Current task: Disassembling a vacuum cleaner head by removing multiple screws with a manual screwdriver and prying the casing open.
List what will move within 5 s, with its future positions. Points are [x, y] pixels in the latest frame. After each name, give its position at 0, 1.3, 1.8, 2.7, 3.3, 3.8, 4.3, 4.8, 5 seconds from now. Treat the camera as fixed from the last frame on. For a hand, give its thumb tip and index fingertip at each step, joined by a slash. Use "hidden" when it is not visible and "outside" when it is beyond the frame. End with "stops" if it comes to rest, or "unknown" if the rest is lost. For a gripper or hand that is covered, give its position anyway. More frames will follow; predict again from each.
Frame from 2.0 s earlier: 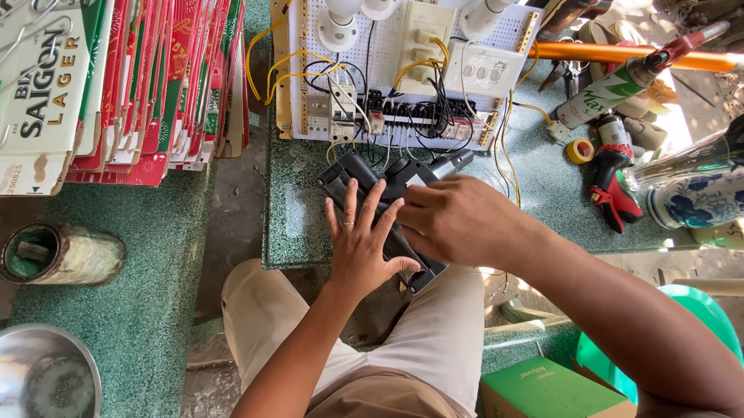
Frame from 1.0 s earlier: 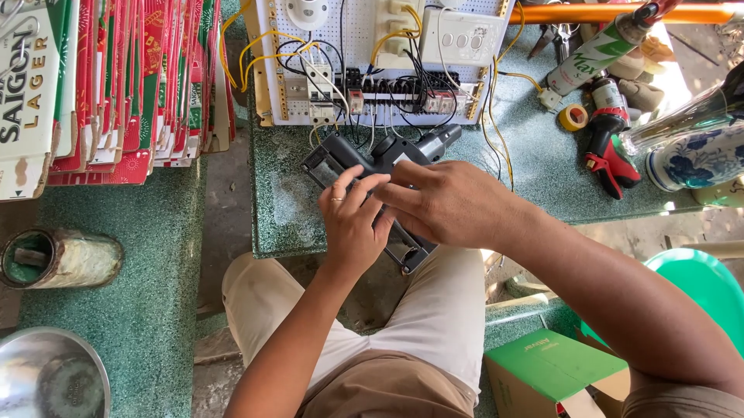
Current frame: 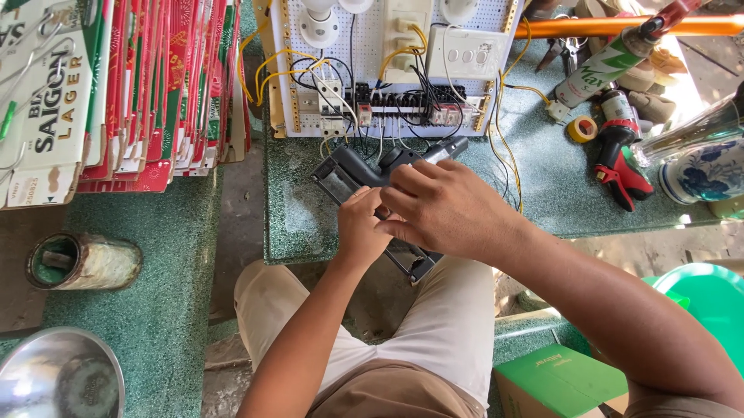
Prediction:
left hand: [400, 208]/[388, 215] [389, 214]/[383, 210] [392, 214]/[395, 207] [396, 217]/[391, 210] [377, 202]/[357, 184] [374, 222]/[359, 214] [375, 223]/[360, 221] stops
right hand: [382, 226]/[395, 203] [414, 215]/[390, 201] [421, 224]/[404, 210] [416, 203]/[408, 199] [406, 177]/[403, 169] [383, 186]/[384, 183] [375, 184]/[375, 181] [378, 198]/[372, 200] [366, 199]/[381, 181]

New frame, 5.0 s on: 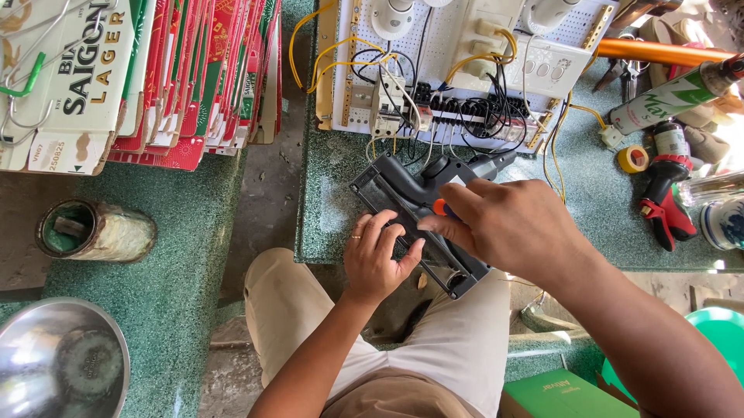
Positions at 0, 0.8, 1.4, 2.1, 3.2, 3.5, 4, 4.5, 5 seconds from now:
dark grey vacuum cleaner head: [423, 211] [438, 215] [427, 208] [425, 210] [445, 214] [438, 211] stops
orange and blue screwdriver: [441, 207] hidden hidden hidden [486, 226] [480, 224] [480, 226] stops
left hand: [420, 240]/[401, 235] [385, 199]/[369, 168] [367, 173]/[368, 158] [371, 172]/[366, 161] [385, 206]/[374, 192] [384, 207]/[374, 195] [385, 205]/[373, 194] [382, 203]/[372, 192] [381, 200]/[370, 189]
right hand: [432, 220]/[447, 202] [426, 212]/[423, 197] [437, 206]/[436, 194] [440, 204]/[440, 191] [488, 240]/[498, 229] [490, 232]/[494, 225] [492, 236]/[486, 234] [500, 241]/[485, 239] [498, 240]/[478, 233]

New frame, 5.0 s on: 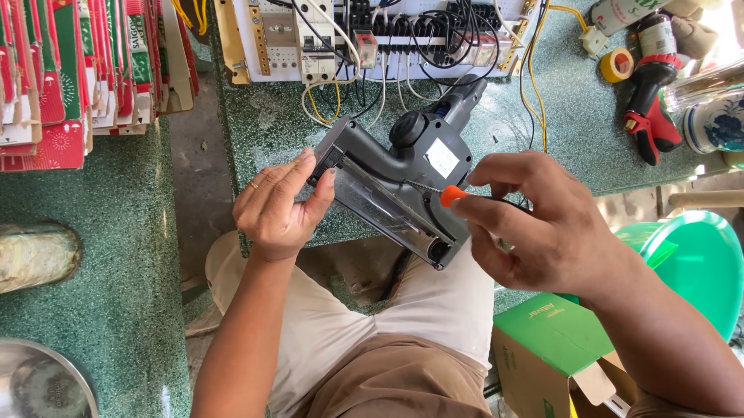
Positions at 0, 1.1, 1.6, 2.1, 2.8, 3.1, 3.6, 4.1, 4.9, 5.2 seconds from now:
dark grey vacuum cleaner head: [401, 174] [386, 177] [386, 178] [384, 177] [396, 182] [394, 176] [389, 175] [394, 178] stops
orange and blue screwdriver: [453, 197] hidden hidden hidden [442, 192] [414, 140] [373, 115] hidden hidden hidden
left hand: [328, 172]/[312, 159] [295, 134]/[296, 128] [298, 138]/[298, 130] [299, 139]/[298, 130] [314, 151]/[312, 139] [327, 152]/[304, 115] [308, 151]/[302, 124] [300, 145]/[302, 118] stops
right hand: [480, 205]/[455, 202] [421, 172]/[396, 166] [432, 183]/[386, 170] [443, 193]/[385, 171] [452, 180]/[433, 179] [420, 139]/[414, 128] [373, 111]/[360, 94] [309, 105]/[331, 55] [354, 76]/[332, 53] [358, 95]/[321, 72]

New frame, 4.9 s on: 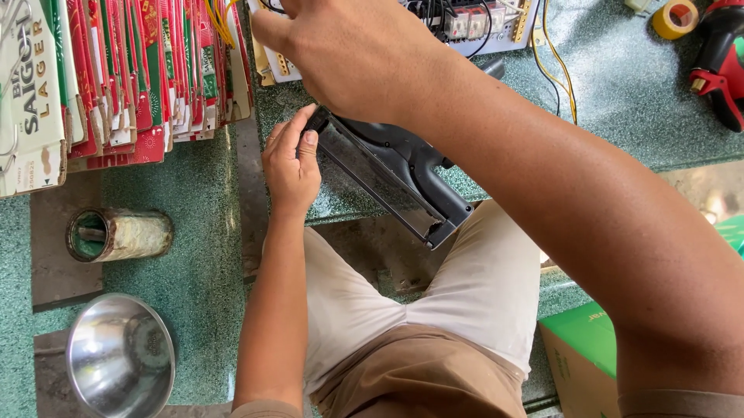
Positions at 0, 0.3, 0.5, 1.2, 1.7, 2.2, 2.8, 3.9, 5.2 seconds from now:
left hand: [309, 130]/[312, 107] [310, 130]/[311, 109] [309, 130]/[312, 108] [310, 130]/[308, 108] [310, 130]/[311, 107] [310, 130]/[312, 107] [309, 129]/[313, 106] [314, 135]/[301, 115] [328, 105]/[332, 104]
right hand: [319, 53]/[291, 35] [321, 69]/[281, 50] [314, 60]/[298, 49] [302, 81]/[311, 58] [322, 71]/[318, 56] [295, 64]/[308, 48] [322, 52]/[290, 35] [328, 64]/[294, 41] [297, 93]/[298, 73]

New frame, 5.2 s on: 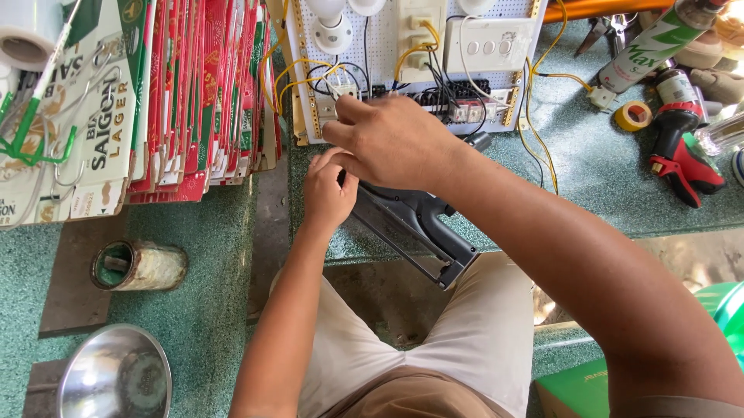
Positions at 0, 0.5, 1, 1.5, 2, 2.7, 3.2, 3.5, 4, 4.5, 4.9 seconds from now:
orange and blue screwdriver: hidden [393, 149] [546, 194] [562, 187] [563, 187] [459, 154] [501, 144] [516, 188] [540, 209] [547, 205] [510, 210]
left hand: [352, 164]/[356, 163] [356, 165]/[356, 164] [360, 154]/[352, 162] [519, 185]/[515, 197] [471, 183]/[460, 161] [469, 215]/[422, 153] [454, 231]/[434, 151] [484, 234]/[448, 157] [487, 210]/[448, 162] [477, 210]/[455, 161] [478, 195]/[441, 153]
right hand: [338, 155]/[341, 141] [411, 157]/[400, 153] [570, 206]/[577, 203] [581, 201]/[588, 200] [586, 198]/[599, 197] [467, 158]/[466, 154] [513, 129]/[524, 113] [506, 187]/[496, 171] [481, 193]/[471, 162] [475, 195]/[466, 162] [486, 208]/[485, 179]

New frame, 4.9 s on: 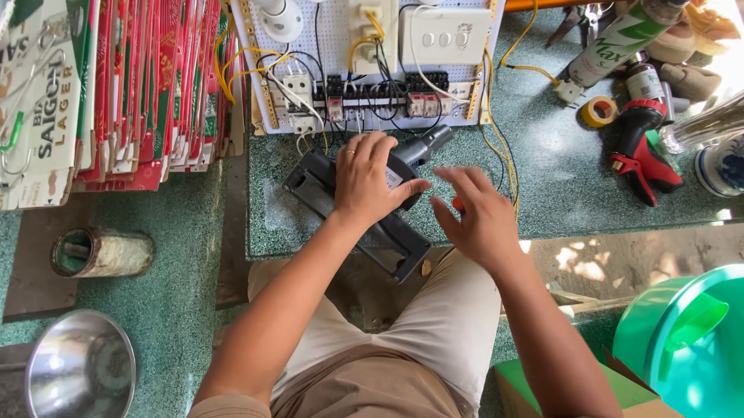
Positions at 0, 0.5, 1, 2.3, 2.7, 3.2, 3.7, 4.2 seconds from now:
dark grey vacuum cleaner head: [370, 200] [374, 202] [380, 220] [381, 219] [376, 218] stops
orange and blue screwdriver: [458, 204] [427, 283] [431, 297] [437, 295] [437, 294] [439, 293] [441, 290] [464, 277]
left hand: [429, 187]/[393, 144] [322, 198]/[294, 160] [316, 230]/[288, 199] [409, 283]/[406, 266] [408, 283]/[405, 262] [410, 284]/[409, 263] [410, 284]/[408, 264] [402, 280]/[389, 264]
right hand: [435, 201]/[434, 172] [395, 282]/[417, 244] [426, 275]/[441, 245] [429, 279]/[445, 247] [428, 276]/[445, 242] [428, 276]/[445, 242] [428, 275]/[445, 241] [452, 276]/[444, 250]

